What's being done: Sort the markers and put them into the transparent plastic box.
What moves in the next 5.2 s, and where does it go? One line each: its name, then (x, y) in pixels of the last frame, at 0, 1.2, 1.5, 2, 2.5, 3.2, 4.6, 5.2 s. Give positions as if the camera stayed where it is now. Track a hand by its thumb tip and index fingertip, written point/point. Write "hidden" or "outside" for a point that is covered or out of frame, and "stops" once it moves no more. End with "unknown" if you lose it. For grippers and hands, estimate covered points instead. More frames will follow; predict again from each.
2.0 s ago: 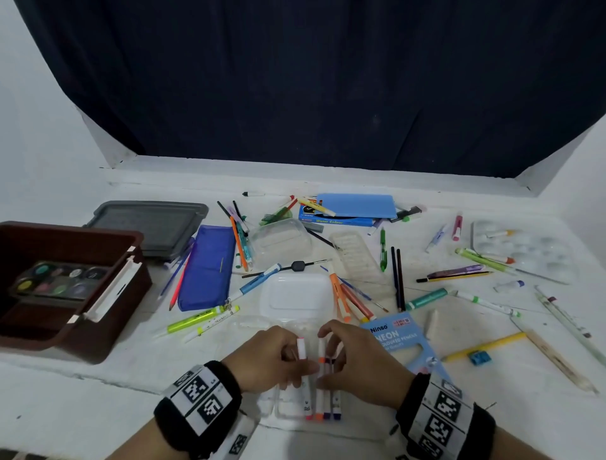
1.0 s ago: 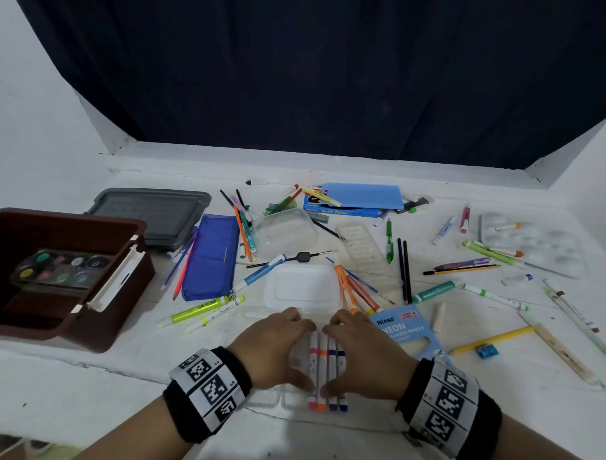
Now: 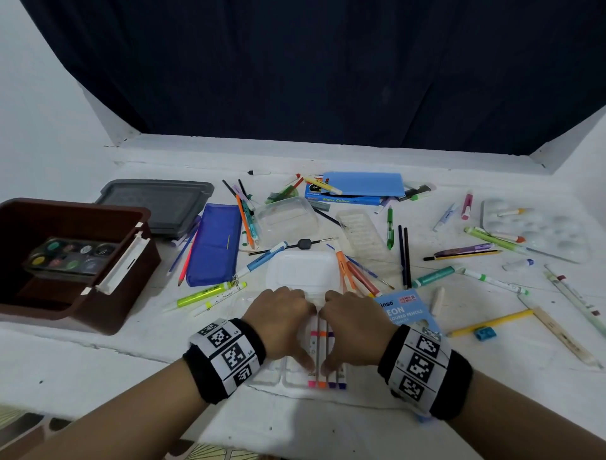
white marker with green band: (494, 282) (494, 282) (490, 281) (485, 280) (554, 254) outside (558, 301) (417, 270)
white marker with magenta band: (576, 294) (576, 294) (576, 294) (576, 294) (577, 290) (579, 286) (510, 278) (376, 255)
left hand: (317, 369)/(313, 320) (350, 299)/(336, 293) (417, 286)/(408, 279) (459, 263)/(449, 260) (475, 244)/(469, 243) (557, 277)/(578, 267) (479, 272)/(480, 271) (373, 261)/(375, 246)
right hand: (317, 369)/(326, 324) (382, 295)/(383, 295) (473, 285)/(475, 282) (510, 281)/(504, 280) (547, 255)/(558, 241) (599, 295)/outside (543, 301)/(555, 285) (409, 278)/(414, 241)

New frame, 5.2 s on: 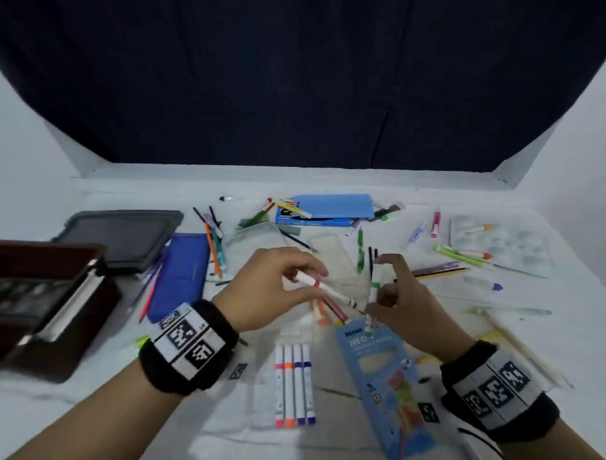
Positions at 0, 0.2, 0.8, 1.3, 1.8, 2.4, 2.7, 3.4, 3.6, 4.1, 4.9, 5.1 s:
white marker with green band: (373, 298) (306, 321) (260, 387) (261, 387) (263, 388) (262, 400) stops
white marker with magenta band: (324, 288) (238, 318) (246, 386) (251, 388) (252, 388) (250, 396) stops
left hand: (326, 292)/(328, 277) (242, 312)/(236, 296) (261, 372)/(259, 347) (263, 408)/(266, 351) (257, 412)/(258, 348) (268, 358)/(263, 342) (320, 322)/(312, 322) (445, 276)/(438, 273) (461, 258)/(453, 247) (464, 252)/(465, 236) (512, 267)/(508, 243) (513, 272)/(495, 249)
right hand: (368, 306)/(371, 267) (306, 327)/(307, 286) (262, 383)/(263, 344) (250, 397)/(266, 361) (257, 409)/(263, 346) (272, 351)/(274, 334) (360, 314)/(360, 311) (511, 274)/(506, 251) (501, 264)/(494, 232) (503, 252)/(484, 231) (491, 239)/(472, 227) (490, 232)/(474, 222)

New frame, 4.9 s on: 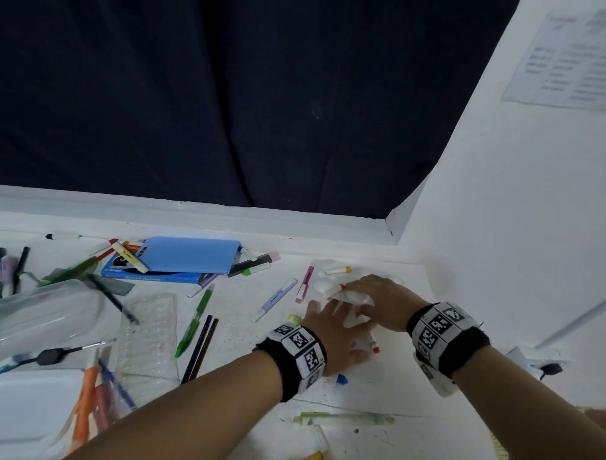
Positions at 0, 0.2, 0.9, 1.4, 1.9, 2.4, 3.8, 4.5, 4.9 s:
white marker with brown band: hidden (349, 308) (315, 368) (314, 368) (293, 311) outside outside outside outside
white marker with red band: (371, 341) (371, 341) (326, 371) (341, 368) (341, 377) outside outside outside outside
left hand: (368, 351)/(374, 315) (370, 357)/(364, 320) (315, 371)/(333, 349) (307, 352)/(313, 350) (292, 318)/(302, 303) outside outside outside outside
right hand: (358, 309)/(343, 290) (357, 300)/(345, 284) (335, 354)/(322, 334) (350, 351)/(344, 347) (336, 361)/(338, 372) (59, 458)/(78, 459) outside outside outside

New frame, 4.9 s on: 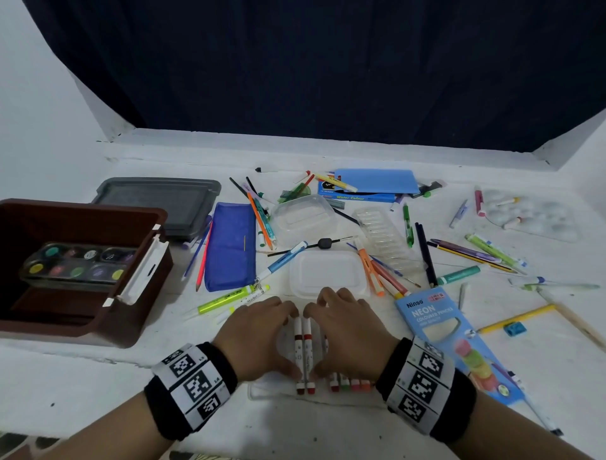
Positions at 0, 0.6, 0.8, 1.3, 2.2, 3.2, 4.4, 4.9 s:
white marker with blue band: (504, 252) (504, 252) (504, 252) (500, 252) (494, 251) (532, 253) (313, 321) (286, 343)
left hand: (306, 374)/(298, 316) (303, 375)/(304, 318) (344, 343)/(335, 318) (496, 302)/(464, 306) (462, 283)/(451, 294) (483, 294)/(464, 296) (266, 357)/(274, 317) (263, 357)/(268, 314)
right hand: (305, 374)/(307, 317) (316, 352)/(307, 321) (361, 311)/(357, 298) (528, 268)/(528, 262) (507, 259)/(494, 246) (524, 264)/(513, 211) (305, 300)/(311, 292) (282, 337)/(282, 312)

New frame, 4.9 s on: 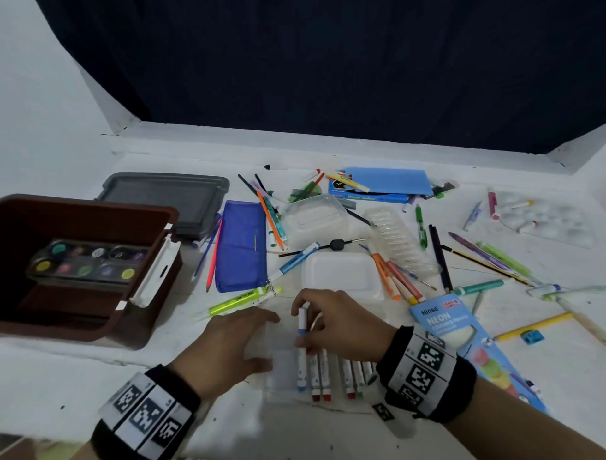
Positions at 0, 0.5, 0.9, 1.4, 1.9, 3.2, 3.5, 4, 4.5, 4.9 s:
white marker with blue band: (302, 349) (303, 364) (303, 364) (294, 363) (261, 347) stops
white marker with black band: (548, 402) (548, 402) (548, 402) (548, 402) (548, 402) (548, 402) (548, 402) outside (560, 323) (495, 311)
blue neon colored pencil box: (473, 349) (473, 349) (473, 349) (473, 349) (473, 349) (482, 317) (485, 317) (484, 308) (475, 284) (474, 280)
transparent hinged marker case: (336, 368) (336, 368) (336, 368) (336, 368) (315, 354) (330, 357) (350, 361) (361, 361) stops
left hand: (276, 362)/(281, 317) (277, 357)/(280, 314) (275, 356)/(281, 317) (265, 365)/(269, 330) (281, 355)/(286, 328) (387, 389)/(366, 334) (414, 372)/(411, 322) (471, 331)/(475, 305) (466, 304)/(467, 284) (404, 300)/(403, 290)
right hand: (298, 342)/(297, 317) (288, 378)/(297, 332) (288, 384)/(302, 329) (279, 378)/(294, 323) (383, 330)/(380, 305) (502, 332)/(475, 296) (559, 305)/(565, 302) (602, 385)/outside (553, 321)/(536, 310) (498, 311)/(499, 295)

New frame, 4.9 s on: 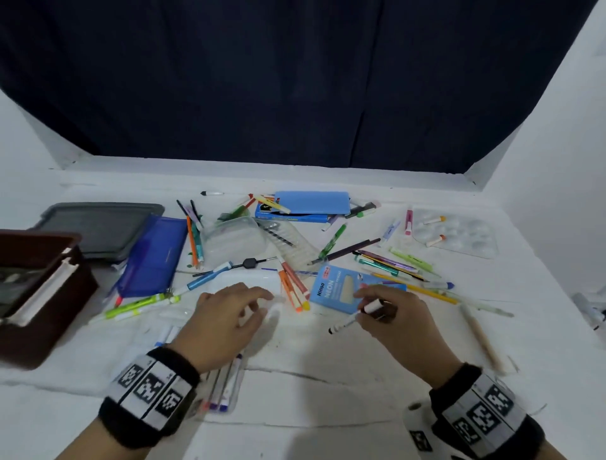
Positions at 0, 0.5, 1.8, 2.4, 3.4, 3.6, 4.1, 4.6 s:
white marker with black band: (355, 318) (189, 342) (141, 362) (146, 359) (146, 359) (146, 359) hidden hidden
transparent hinged marker case: (194, 365) (156, 363) (183, 361) stops
small clear plastic container: (235, 240) (235, 240) (235, 240) (235, 240) (229, 211) (219, 185) (238, 264) (280, 297)
white plastic container lid: (242, 285) (242, 285) (242, 285) (242, 285) (244, 274) (252, 244) (309, 315) (346, 345)
left hand: (267, 310)/(276, 301) (121, 359)/(152, 328) (107, 353)/(131, 342) (151, 268)/(160, 264) (227, 223)/(220, 199) (211, 195)/(205, 174) (204, 241)/(235, 254) (257, 290)/(281, 305)
right hand: (359, 318)/(354, 302) (211, 325)/(217, 310) (118, 369)/(156, 329) (204, 288)/(216, 285) (252, 295)/(247, 258) (254, 264)/(264, 246) (350, 305)/(322, 312) (389, 342)/(376, 331)

